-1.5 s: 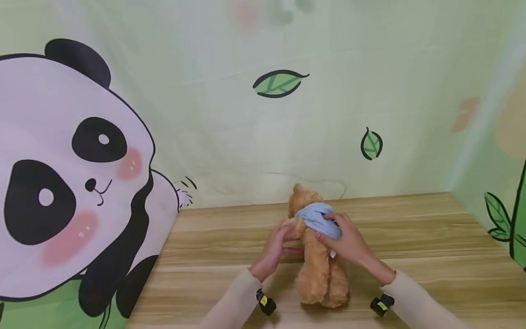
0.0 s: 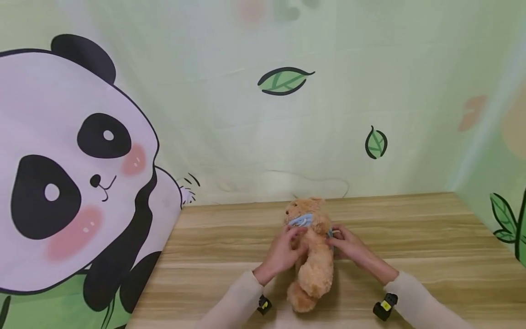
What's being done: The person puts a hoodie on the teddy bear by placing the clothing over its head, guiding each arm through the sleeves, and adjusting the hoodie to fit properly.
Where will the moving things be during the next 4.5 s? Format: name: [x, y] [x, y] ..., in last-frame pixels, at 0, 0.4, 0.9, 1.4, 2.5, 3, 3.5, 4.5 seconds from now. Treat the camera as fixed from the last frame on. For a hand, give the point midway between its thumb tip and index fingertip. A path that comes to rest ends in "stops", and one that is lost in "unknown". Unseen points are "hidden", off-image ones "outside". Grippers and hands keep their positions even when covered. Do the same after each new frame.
light blue toy hoodie: [302, 221] [308, 224] [310, 224] [313, 224] [312, 225] [311, 226] [313, 232] [320, 232]
left hand: [302, 230] [294, 236] [286, 236] [297, 231] [302, 232] [302, 233] [303, 236] [308, 234]
right hand: [318, 227] [322, 217] [328, 220] [320, 223] [313, 229] [313, 231] [315, 234] [330, 228]

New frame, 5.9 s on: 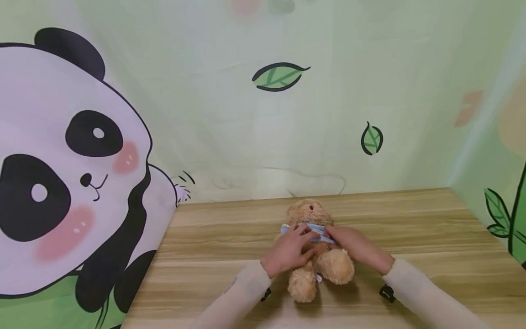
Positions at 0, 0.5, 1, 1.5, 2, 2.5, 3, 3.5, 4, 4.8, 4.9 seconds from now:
right hand: [320, 234] [317, 231] [313, 233] [318, 230] [314, 233] [318, 230] [320, 232] [335, 225] [325, 224] [332, 226] [330, 224]

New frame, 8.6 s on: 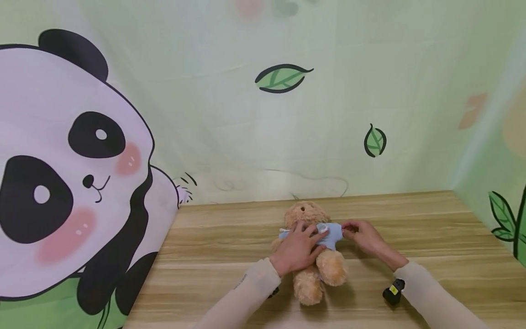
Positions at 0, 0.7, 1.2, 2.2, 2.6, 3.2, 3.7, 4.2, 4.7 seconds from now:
light blue toy hoodie: [327, 235] [327, 236] [327, 235] [328, 236] [328, 237] [319, 235] [309, 232] [305, 230] [304, 231]
left hand: [320, 233] [318, 238] [321, 233] [321, 233] [319, 238] [310, 228] [281, 231] [282, 231] [290, 238]
right hand: [331, 226] [332, 227] [331, 223] [330, 228] [336, 227] [321, 227] [312, 233] [306, 233] [303, 234]

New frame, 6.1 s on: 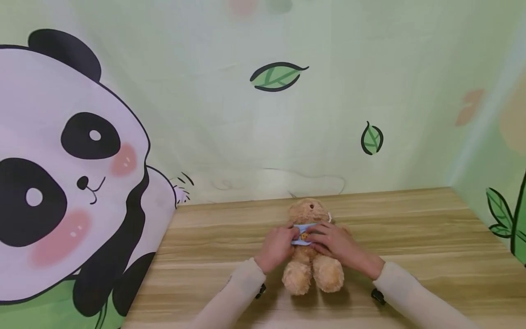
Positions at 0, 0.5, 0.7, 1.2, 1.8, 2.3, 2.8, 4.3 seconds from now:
light blue toy hoodie: [304, 234] [299, 235] [301, 235] [297, 236] [294, 238] [296, 237] stops
left hand: [287, 237] [286, 240] [288, 238] [283, 236] [273, 233] [278, 233] [282, 234] [276, 231]

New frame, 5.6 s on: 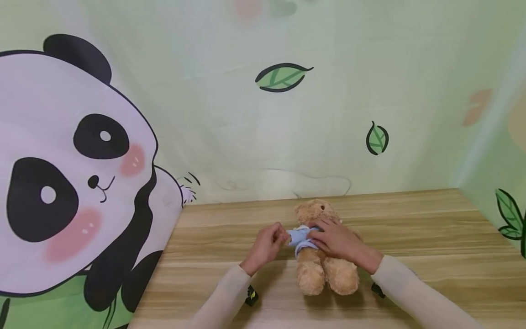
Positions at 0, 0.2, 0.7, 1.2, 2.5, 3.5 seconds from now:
light blue toy hoodie: [303, 239] [304, 237] [316, 237] stops
left hand: [281, 231] [282, 232] [282, 230] [276, 232] [295, 244] [303, 232]
right hand: [302, 234] [308, 229] [339, 225] [346, 229] [326, 243] [316, 232]

